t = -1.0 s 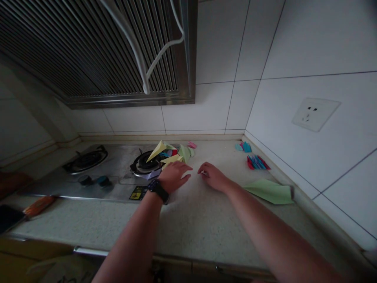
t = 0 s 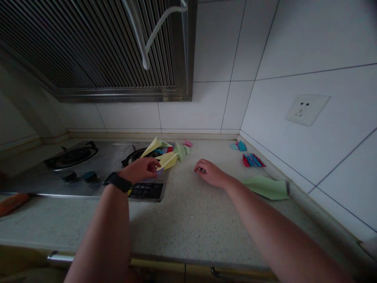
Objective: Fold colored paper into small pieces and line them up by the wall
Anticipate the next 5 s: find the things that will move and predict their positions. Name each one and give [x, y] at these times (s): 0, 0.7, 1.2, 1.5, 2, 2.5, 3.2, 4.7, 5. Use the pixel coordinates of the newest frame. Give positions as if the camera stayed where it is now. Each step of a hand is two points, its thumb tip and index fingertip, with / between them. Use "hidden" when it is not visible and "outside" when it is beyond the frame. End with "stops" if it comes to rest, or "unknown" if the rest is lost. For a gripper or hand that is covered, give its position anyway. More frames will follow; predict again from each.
purple folded paper: [158, 171] [199, 171] [212, 181] [209, 184] [206, 185] stops
left hand: [158, 174]/[160, 168] [199, 176]/[199, 167] [208, 187]/[210, 186] [203, 186]/[206, 186] [203, 186]/[202, 185] [204, 185]/[204, 184] [204, 184]/[203, 186] stops
right hand: [199, 172]/[195, 172] [201, 175]/[201, 176] [217, 185]/[218, 186] [211, 187]/[210, 186] [209, 187]/[207, 185] [209, 186]/[207, 184] [208, 185]/[206, 185] [209, 191]/[208, 188] [209, 188]/[209, 187]

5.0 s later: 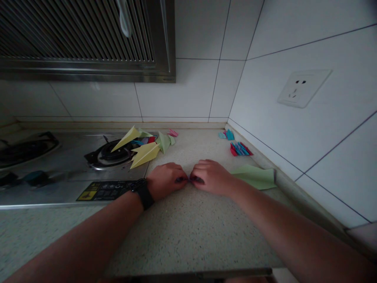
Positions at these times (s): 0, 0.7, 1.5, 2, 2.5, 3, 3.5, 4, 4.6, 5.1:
right hand: [193, 182]/[194, 180] [193, 181]/[194, 180] [192, 179]/[194, 178] [193, 178]/[193, 178] [194, 178]/[193, 177] [197, 175]/[197, 176] [195, 180]/[194, 181] [195, 184]/[194, 182] stops

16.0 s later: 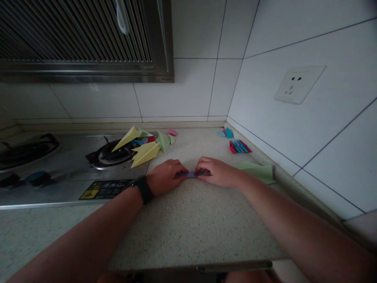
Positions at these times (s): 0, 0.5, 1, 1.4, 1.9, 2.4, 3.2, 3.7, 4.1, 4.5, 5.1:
left hand: [186, 177]/[189, 174] [186, 177]/[189, 174] [186, 176]/[189, 174] [186, 176]/[189, 174] [185, 177]/[188, 173] [184, 177]/[185, 174] [185, 178]/[187, 177] [185, 178]/[186, 177] [185, 178]/[186, 177] [185, 178]/[185, 177] [185, 179]/[182, 179]

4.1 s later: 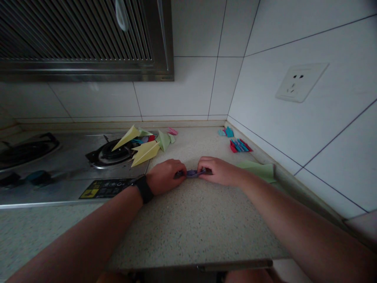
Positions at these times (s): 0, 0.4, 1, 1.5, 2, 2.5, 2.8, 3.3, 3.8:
purple folded paper: [192, 173] [192, 173] [192, 173] [192, 173] [191, 174] [191, 174] [191, 174] [190, 167] [189, 162]
left hand: [185, 177]/[186, 177] [185, 178]/[185, 176] [185, 178]/[183, 179] [186, 179]/[182, 179] [186, 178]/[182, 179] [187, 178]/[183, 180] [187, 179]/[183, 179] [188, 172]/[186, 169] [188, 163]/[188, 163]
right hand: [201, 177]/[200, 175] [201, 176]/[200, 175] [201, 177]/[202, 176] [201, 177]/[202, 177] [200, 177]/[202, 178] [199, 177]/[202, 178] [200, 177]/[201, 177] [198, 167]/[200, 170] [196, 166]/[195, 166]

